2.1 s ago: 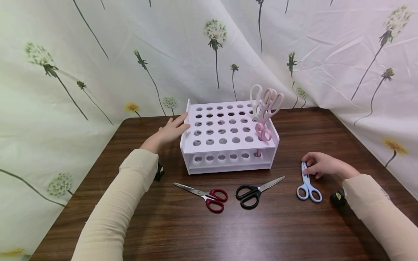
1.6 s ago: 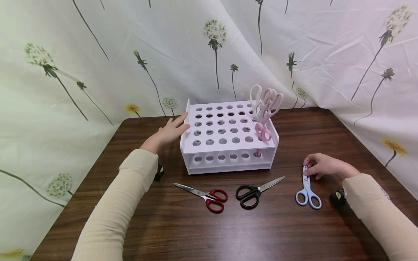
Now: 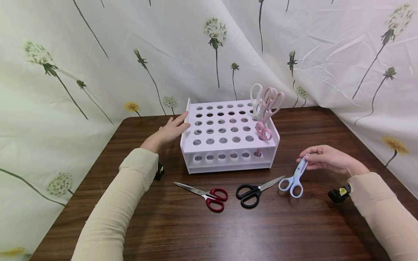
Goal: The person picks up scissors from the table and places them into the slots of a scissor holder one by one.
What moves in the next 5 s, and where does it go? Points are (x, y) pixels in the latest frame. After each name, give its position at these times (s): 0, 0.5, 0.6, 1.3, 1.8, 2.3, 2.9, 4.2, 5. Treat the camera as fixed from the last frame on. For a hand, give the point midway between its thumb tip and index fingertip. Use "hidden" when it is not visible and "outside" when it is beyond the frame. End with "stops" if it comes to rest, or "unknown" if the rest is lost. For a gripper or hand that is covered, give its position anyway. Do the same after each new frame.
light blue scissors: (296, 178) (295, 177) (295, 177) (286, 170) (277, 158) (279, 133) (275, 124) (272, 114) (266, 114)
right hand: (294, 158) (293, 156) (293, 156) (290, 153) (286, 150) (282, 139) (278, 137) (261, 126) (252, 124)

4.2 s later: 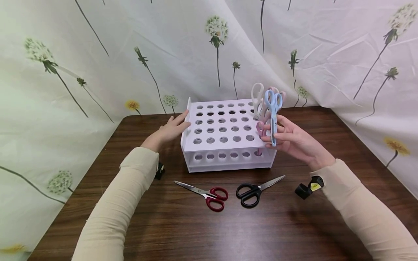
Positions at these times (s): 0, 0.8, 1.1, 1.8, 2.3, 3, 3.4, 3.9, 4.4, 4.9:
light blue scissors: (274, 114) (267, 114) (268, 115) (267, 113) (264, 116) (260, 120) (259, 121) (257, 124) (255, 127) (254, 129)
right hand: (262, 125) (253, 124) (252, 123) (252, 113) (250, 114) (251, 120) (252, 116) (252, 116) (252, 117) (252, 121)

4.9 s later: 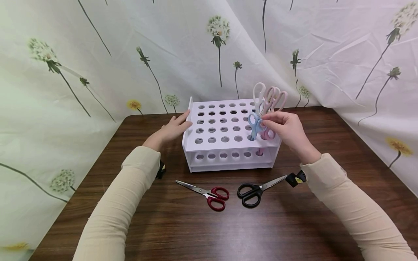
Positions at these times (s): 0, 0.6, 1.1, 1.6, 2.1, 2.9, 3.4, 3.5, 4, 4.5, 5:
right hand: (254, 120) (252, 125) (252, 126) (254, 125) (259, 120) (259, 129) (257, 141) (258, 144) (256, 152) (251, 163) (250, 169)

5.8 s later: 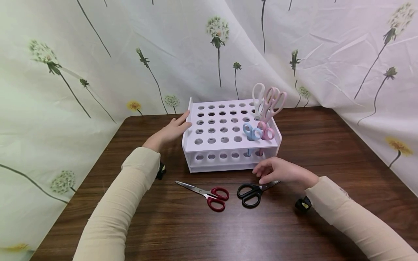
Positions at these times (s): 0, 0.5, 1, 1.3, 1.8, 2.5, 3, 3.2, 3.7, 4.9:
black-handled scissors: (259, 189) (259, 189) (260, 188) (259, 189) (260, 189) (258, 188) (256, 185) (255, 184) (251, 180) (251, 143)
right hand: (248, 178) (250, 184) (253, 189) (255, 189) (256, 189) (253, 186) (249, 184) (247, 182) (244, 178) (242, 145)

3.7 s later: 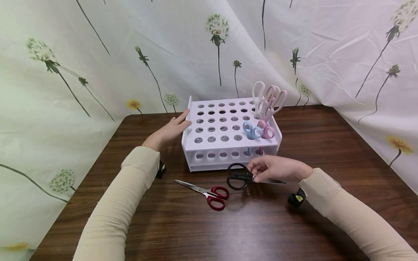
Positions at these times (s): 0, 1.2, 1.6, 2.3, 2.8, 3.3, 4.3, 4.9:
black-handled scissors: (251, 179) (251, 142) (254, 131) (257, 115) (258, 112) (256, 115) (247, 124) (240, 136)
right hand: (243, 178) (242, 144) (244, 131) (246, 115) (248, 111) (245, 112) (243, 116) (241, 116)

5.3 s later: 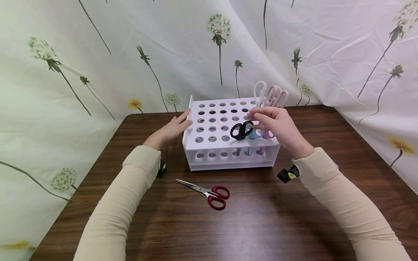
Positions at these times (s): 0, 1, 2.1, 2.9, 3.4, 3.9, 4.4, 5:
right hand: (242, 114) (235, 121) (221, 141) (216, 153) (213, 157) (211, 163) (208, 171) (207, 180)

